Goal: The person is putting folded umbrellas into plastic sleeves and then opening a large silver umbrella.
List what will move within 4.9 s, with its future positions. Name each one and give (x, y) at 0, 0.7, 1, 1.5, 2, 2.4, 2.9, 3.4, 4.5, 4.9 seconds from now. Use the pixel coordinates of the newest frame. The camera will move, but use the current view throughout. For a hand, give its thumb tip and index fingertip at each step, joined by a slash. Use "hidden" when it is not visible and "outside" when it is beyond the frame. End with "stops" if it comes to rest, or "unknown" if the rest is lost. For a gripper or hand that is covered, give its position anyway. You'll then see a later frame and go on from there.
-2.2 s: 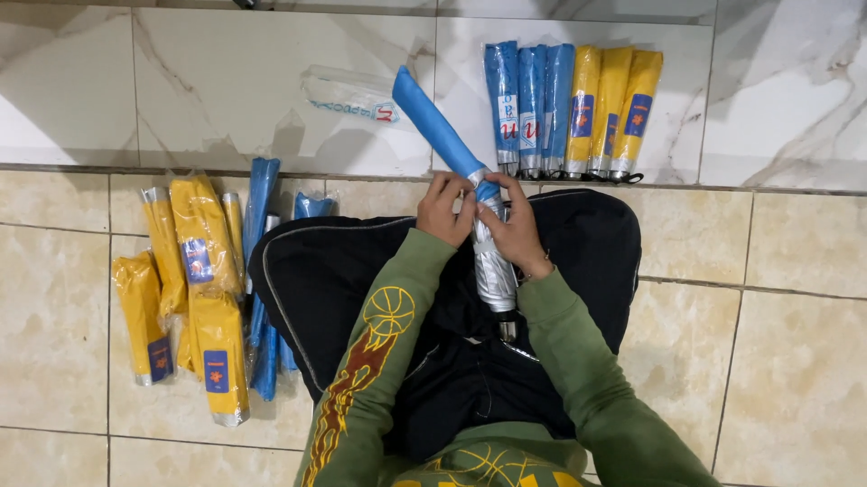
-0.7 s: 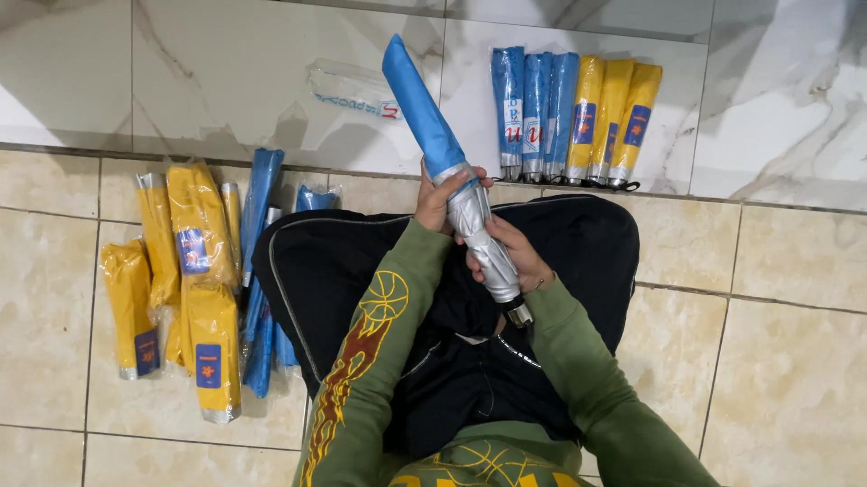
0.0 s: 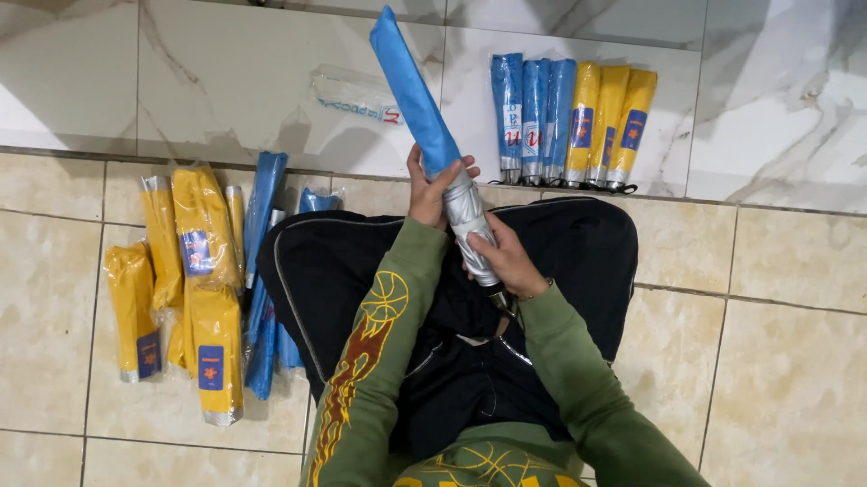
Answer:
folded umbrella with blue fabric cover: (446, 165) (428, 160) (451, 168) (447, 161) (450, 156) (421, 169) (440, 167) (424, 154) (420, 153) (415, 167)
left hand: (462, 164)/(424, 143) (461, 169)/(420, 147) (478, 181)/(472, 166) (484, 179)/(447, 149) (484, 183)/(449, 152) (437, 153)/(397, 140) (471, 168)/(442, 154) (466, 171)/(424, 161) (423, 149)/(417, 139) (432, 154)/(428, 162)
right hand: (468, 236)/(462, 219) (455, 244)/(468, 207) (485, 222)/(463, 218) (483, 222)/(468, 215) (486, 219)/(473, 212) (467, 239)/(456, 226) (477, 210)/(454, 229) (474, 209)/(468, 209) (484, 219)/(482, 220) (461, 232)/(475, 216)

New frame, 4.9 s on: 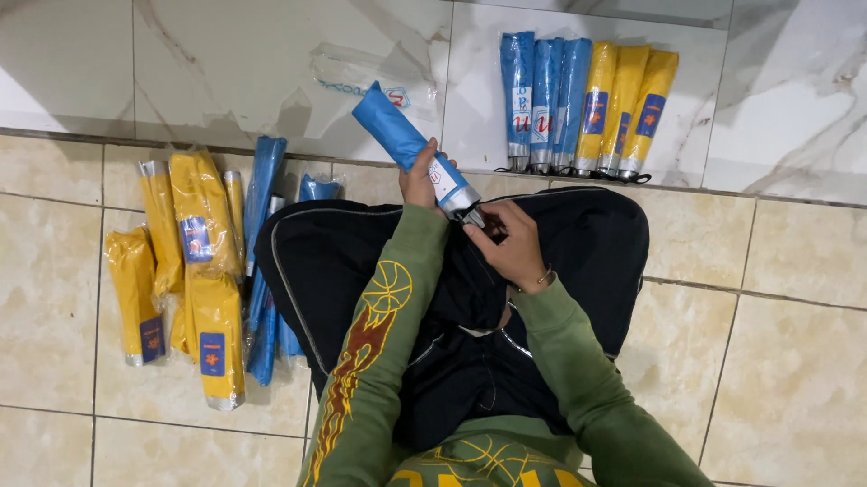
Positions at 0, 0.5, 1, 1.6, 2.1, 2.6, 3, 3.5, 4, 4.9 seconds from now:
folded umbrella with blue fabric cover: (419, 156) (420, 151) (422, 163) (471, 180) (469, 176) (469, 177) (467, 175) (455, 165) (498, 137) (451, 82)
left hand: (437, 142)/(433, 150) (445, 139)/(433, 143) (423, 132)/(420, 145) (481, 152)/(470, 151) (498, 168)/(465, 149) (499, 172)/(473, 150) (498, 173)/(463, 150) (485, 159)/(447, 137) (471, 101)/(440, 100) (394, 68)/(371, 106)
right hand: (465, 226)/(480, 209) (484, 213)/(481, 211) (471, 238)/(482, 223) (482, 191)/(487, 172) (487, 194)/(497, 173) (487, 199)/(495, 170) (484, 198)/(500, 160) (472, 184)/(470, 137) (477, 141)/(479, 133) (431, 87)/(433, 85)

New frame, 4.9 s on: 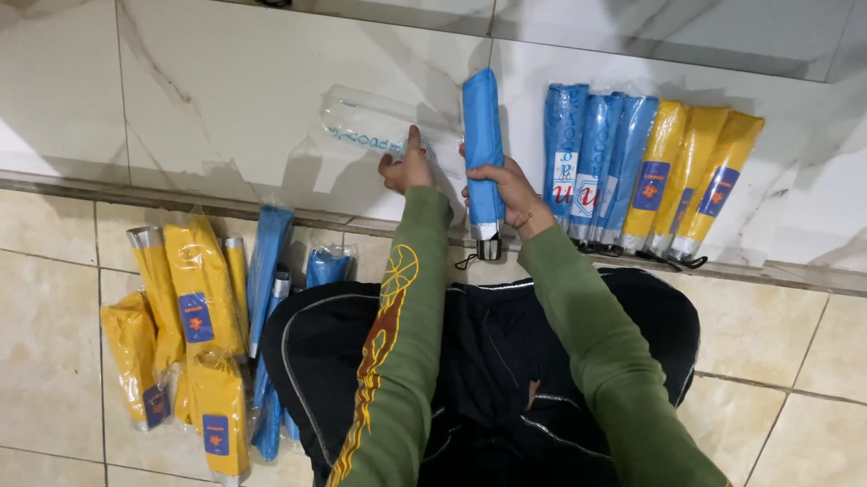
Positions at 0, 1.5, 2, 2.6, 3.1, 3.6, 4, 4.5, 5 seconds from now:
folded umbrella with blue fabric cover: (484, 162) (561, 450) (553, 448) (529, 401) (510, 362) (499, 372) (504, 346) (499, 373) (485, 350)
clear printed plastic sleeve: (383, 126) (437, 284) (429, 292) (426, 271) (455, 254) (449, 257) (465, 252) (424, 243) (456, 276)
left hand: (417, 127)/(388, 158) (427, 285)/(439, 241) (441, 314)/(442, 261) (495, 352)/(480, 292) (529, 351)/(516, 309) (481, 293)/(506, 285) (508, 317)/(522, 299) (460, 286)/(468, 273) (491, 302)/(490, 287)
right hand: (460, 172)/(462, 159) (557, 467)/(568, 429) (551, 458)/(559, 424) (526, 420)/(548, 383) (498, 405)/(559, 369) (503, 471)/(561, 416) (515, 429)/(527, 406) (517, 441)/(514, 421) (494, 440)/(511, 426)

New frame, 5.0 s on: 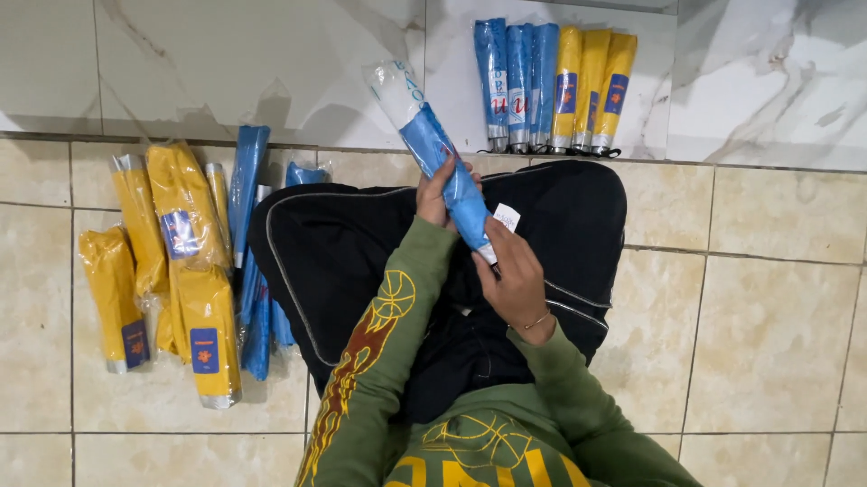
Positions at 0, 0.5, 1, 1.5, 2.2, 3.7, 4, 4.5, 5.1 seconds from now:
folded umbrella with blue fabric cover: (455, 189) (466, 195) (466, 194) (466, 194) (459, 185) (448, 121) (436, 119) (442, 105) (411, 130)
clear printed plastic sleeve: (423, 135) (446, 130) (445, 132) (448, 136) (439, 133) (444, 110) (432, 110) (437, 95) (405, 124)
left hand: (454, 157)/(452, 157) (470, 162)/(466, 164) (467, 159)/(467, 164) (471, 161)/(467, 167) (457, 145)/(465, 157) (463, 135)/(463, 137) (448, 129)/(459, 136) (467, 129)/(456, 122) (430, 123)/(421, 129)
right hand: (473, 253)/(484, 224) (496, 244)/(518, 222) (477, 255)/(487, 230) (480, 251)/(471, 241) (464, 262)/(480, 215) (459, 191)/(483, 155) (458, 192)/(471, 150) (463, 185)/(480, 145) (457, 198)/(469, 167)

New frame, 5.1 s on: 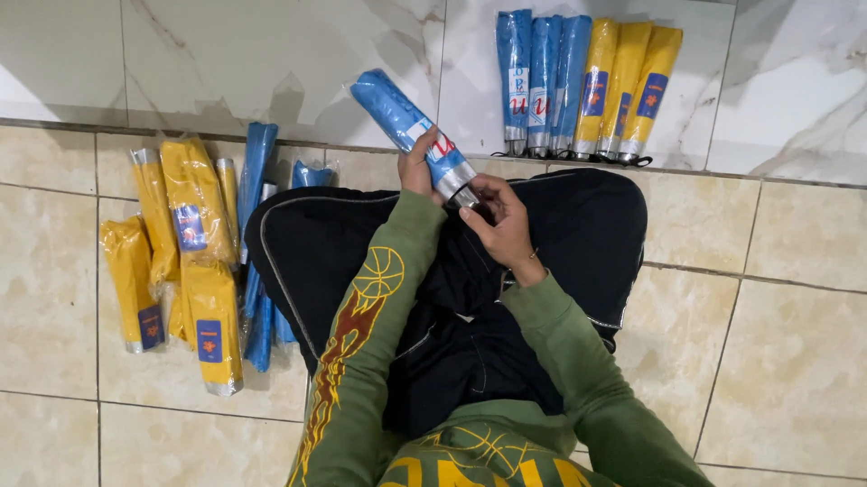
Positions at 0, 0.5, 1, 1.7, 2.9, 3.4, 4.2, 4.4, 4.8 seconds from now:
folded umbrella with blue fabric cover: (416, 137) (426, 141) (424, 142) (429, 141) (489, 81) (488, 59) (482, 67) (486, 67) (488, 61)
clear printed plastic sleeve: (410, 130) (421, 132) (420, 135) (426, 136) (488, 72) (487, 52) (483, 61) (486, 61) (488, 55)
left hand: (437, 129)/(430, 133) (463, 133)/(440, 138) (458, 135)/(435, 139) (460, 132)/(439, 139) (501, 85)/(467, 72) (500, 72)/(472, 57) (487, 83)/(470, 59) (492, 84)/(473, 62) (492, 79)/(468, 43)
right hand: (459, 211)/(474, 180) (469, 188)/(468, 186) (466, 195)/(458, 190) (466, 197)/(460, 194) (492, 108)/(508, 80) (499, 104)/(521, 79) (518, 88)/(546, 68) (517, 89)/(547, 70) (527, 86)/(563, 67)

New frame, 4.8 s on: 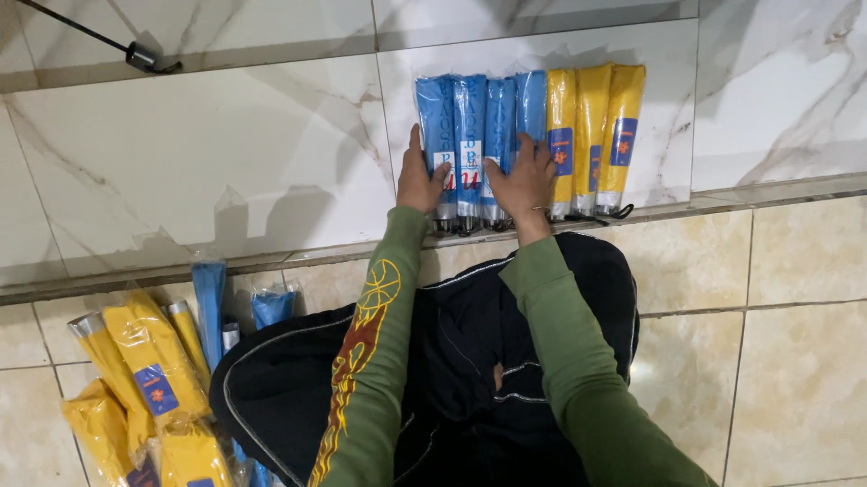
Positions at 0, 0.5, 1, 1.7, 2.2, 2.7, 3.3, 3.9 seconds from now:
left hand: (446, 161)/(413, 126) (451, 163)/(424, 131) (462, 198)/(429, 165) (465, 260)/(455, 223) (425, 334)/(402, 309) (366, 414)/(341, 403) (406, 354)/(390, 338) (240, 331)/(195, 323)
right hand: (486, 165)/(520, 137) (484, 162)/(513, 138) (470, 177)/(501, 146) (456, 260)/(446, 233) (458, 274)/(456, 264) (418, 314)/(416, 301) (489, 330)/(491, 312) (380, 302)/(368, 285)

